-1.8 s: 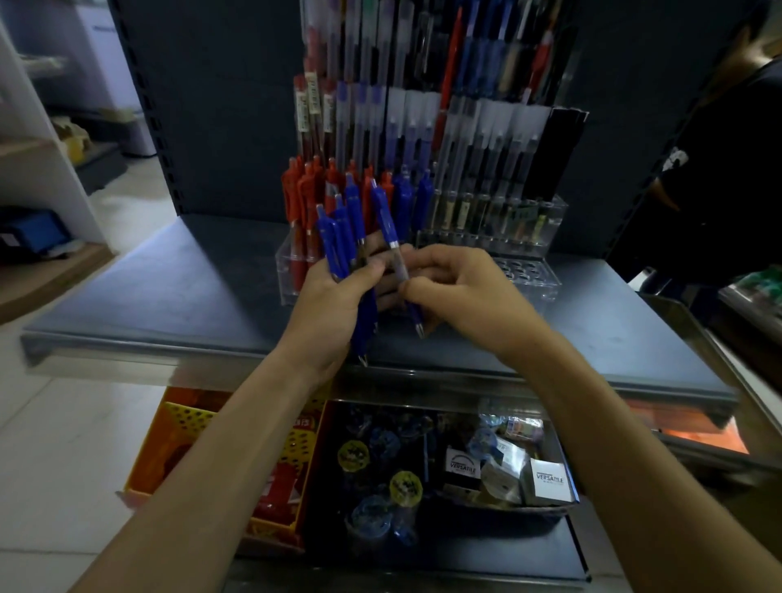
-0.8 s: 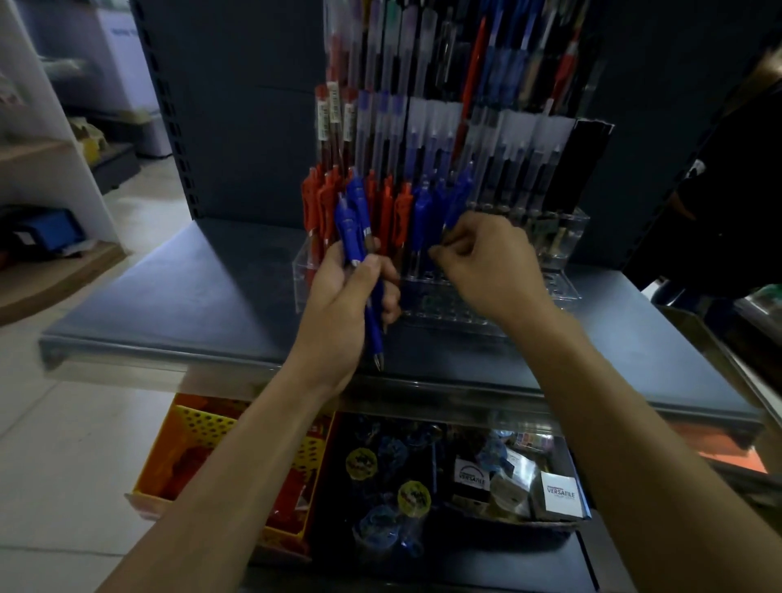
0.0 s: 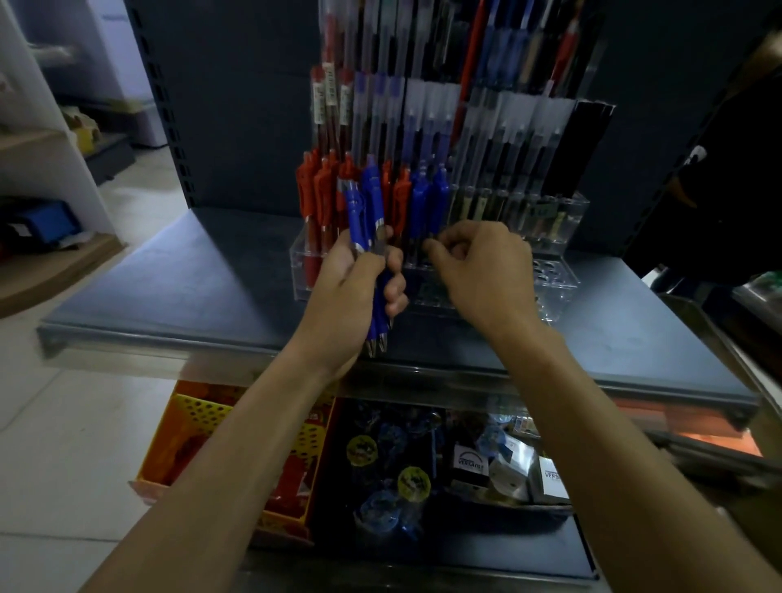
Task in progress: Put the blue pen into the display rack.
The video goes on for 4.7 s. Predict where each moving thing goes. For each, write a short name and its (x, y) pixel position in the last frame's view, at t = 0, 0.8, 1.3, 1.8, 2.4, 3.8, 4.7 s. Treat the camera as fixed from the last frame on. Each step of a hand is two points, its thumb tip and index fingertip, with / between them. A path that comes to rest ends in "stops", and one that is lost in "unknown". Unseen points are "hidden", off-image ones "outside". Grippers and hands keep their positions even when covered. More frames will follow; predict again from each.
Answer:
bunch of blue pens: (371, 257) (385, 270) (354, 263) (360, 265) (402, 276) (387, 251) (521, 182)
blue pen: hidden hidden hidden hidden (425, 255) (447, 230) (450, 226)
left hand: (386, 249)/(397, 232) (402, 255)/(417, 235) (367, 242)/(376, 226) (369, 256)/(396, 230) (428, 264)/(445, 228) (388, 250)/(416, 236) (410, 288)/(433, 262)
right hand: (429, 236)/(429, 247) (428, 266)/(427, 264) (424, 250)/(435, 250) (424, 238)/(435, 250) (420, 286)/(420, 279) (449, 240)/(450, 240) (488, 210)/(492, 212)

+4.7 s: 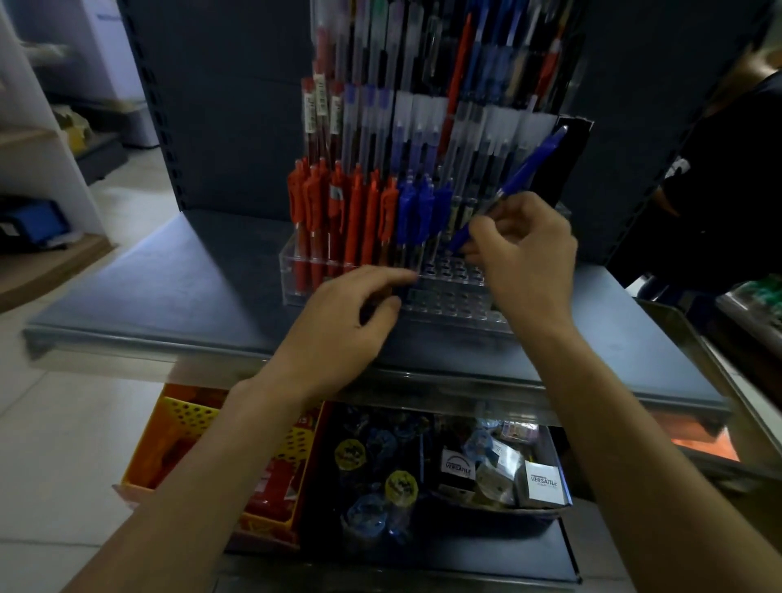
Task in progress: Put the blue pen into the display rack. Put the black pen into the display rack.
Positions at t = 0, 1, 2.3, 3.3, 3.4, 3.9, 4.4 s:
bunch of blue pens: (505, 193) (439, 234) hidden hidden hidden hidden hidden
left hand: (397, 295)/(420, 269) (380, 348)/(397, 309) outside outside outside outside outside
right hand: (473, 220)/(477, 222) (433, 246)/(438, 261) outside outside outside outside outside

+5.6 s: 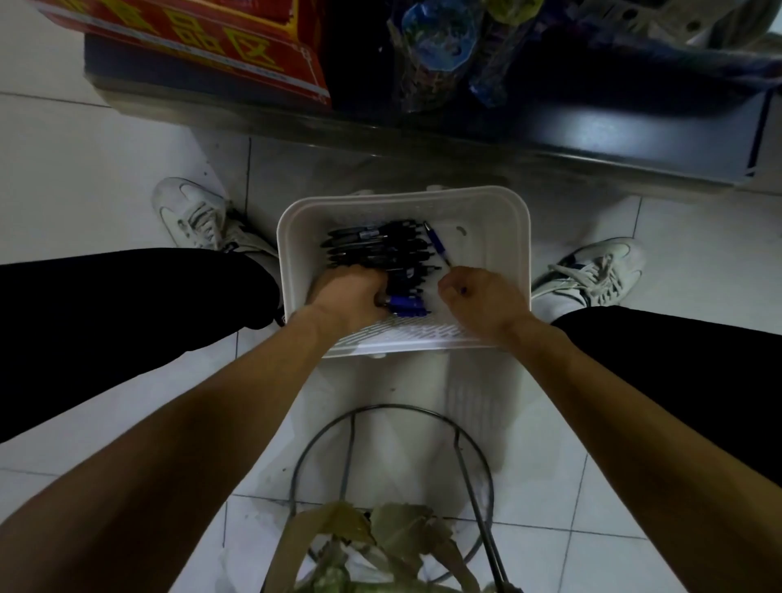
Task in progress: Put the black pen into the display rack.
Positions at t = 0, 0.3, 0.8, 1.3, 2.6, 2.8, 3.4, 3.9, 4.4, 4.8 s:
bunch of blue pens: (389, 301) (387, 296) (385, 307) (387, 296) (392, 299) (392, 295) (392, 307) (394, 305) (396, 303) (402, 309)
left hand: (385, 305)/(378, 290) (379, 304)/(379, 290) (372, 309)/(373, 303) (378, 306)/(372, 305) (386, 312)/(376, 304) (390, 317)/(376, 312) (382, 308)/(379, 294) (391, 317)/(385, 311) (393, 316)/(386, 297) (391, 305)/(383, 295)

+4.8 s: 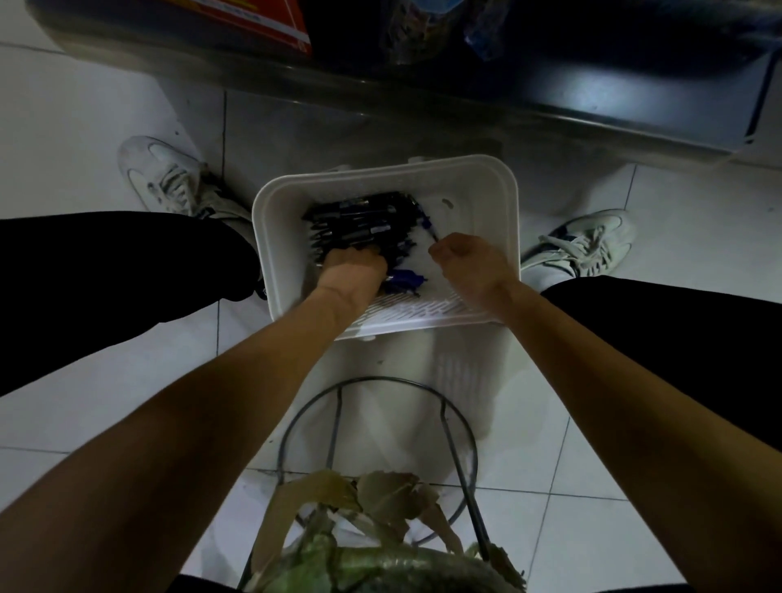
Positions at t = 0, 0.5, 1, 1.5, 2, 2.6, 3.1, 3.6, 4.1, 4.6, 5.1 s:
blue pen: (435, 238) (435, 242) (435, 242) (433, 238) (434, 237) (436, 238) (436, 240) (433, 236) (438, 241) (455, 263) (453, 259)
bunch of blue pens: (390, 281) (405, 277) (370, 241) (367, 231) (372, 218) (389, 253) (385, 277) (373, 276) (390, 238) (434, 235) (440, 243)
left hand: (378, 277)/(370, 266) (404, 292)/(389, 274) (380, 277)/(374, 261) (386, 259)/(379, 255) (394, 238)/(375, 217) (385, 274)/(381, 258) (369, 282)/(367, 274) (378, 312)/(366, 303) (389, 248)/(382, 235) (435, 241)/(428, 237) (429, 236)/(431, 225)
right hand: (441, 245)/(434, 255) (441, 247)/(434, 257) (444, 244)/(434, 255) (442, 243)/(434, 247) (442, 241)/(436, 249) (448, 237)/(438, 241) (444, 234)/(436, 242) (443, 239)/(435, 251) (437, 257)/(431, 263) (403, 291)/(409, 286) (424, 288)/(427, 283)

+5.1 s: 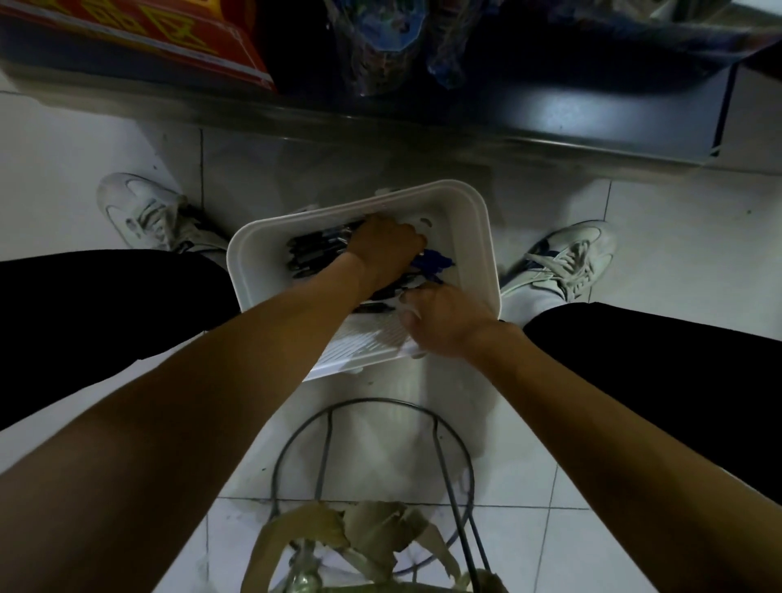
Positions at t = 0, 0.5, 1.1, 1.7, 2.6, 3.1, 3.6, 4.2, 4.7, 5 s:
blue pen: (434, 279) (407, 250) (368, 201) hidden hidden hidden hidden hidden hidden hidden
bunch of blue pens: (422, 262) (384, 263) (323, 233) hidden hidden hidden hidden hidden hidden hidden
left hand: (410, 256)/(412, 245) (403, 268)/(401, 286) (361, 223)/(382, 225) unknown
right hand: (406, 309)/(410, 303) (411, 301)/(406, 283) (414, 225)/(393, 238) unknown

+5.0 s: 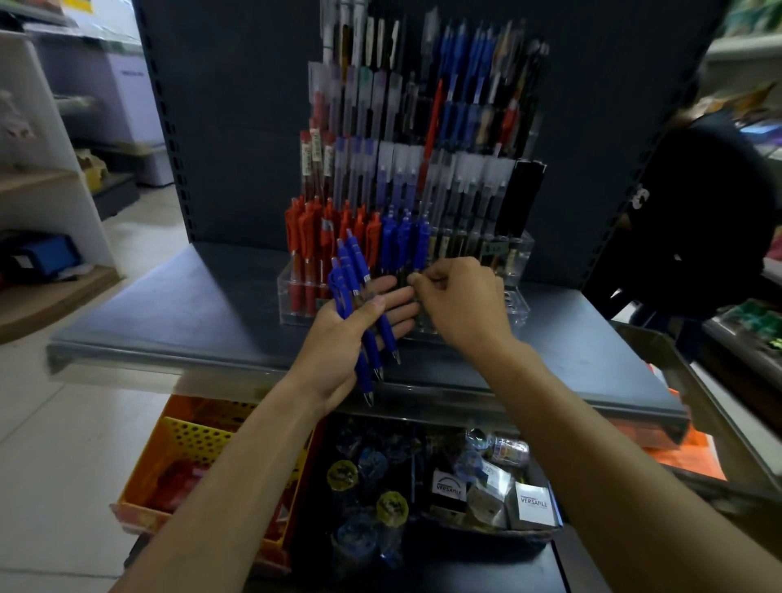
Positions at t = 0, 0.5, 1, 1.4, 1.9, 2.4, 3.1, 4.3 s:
bunch of blue pens: (362, 313) (364, 314) (381, 312) (384, 323) (364, 297) (379, 282) (389, 286) (369, 289)
blue pen: hidden hidden hidden (408, 293) (477, 231) (431, 256) stops
left hand: (382, 297)/(398, 278) (385, 299)/(399, 280) (401, 300)/(418, 281) (405, 297)/(419, 271) (374, 280)/(381, 289) (390, 280)/(404, 263) (394, 283)/(408, 266) (375, 265)/(395, 251)
right hand: (412, 269)/(410, 285) (426, 284)/(403, 262) (416, 303)/(412, 302) (408, 316)/(400, 309) (460, 251)/(470, 235) (431, 266)/(430, 256) (432, 270)/(433, 262) (469, 210)/(473, 208)

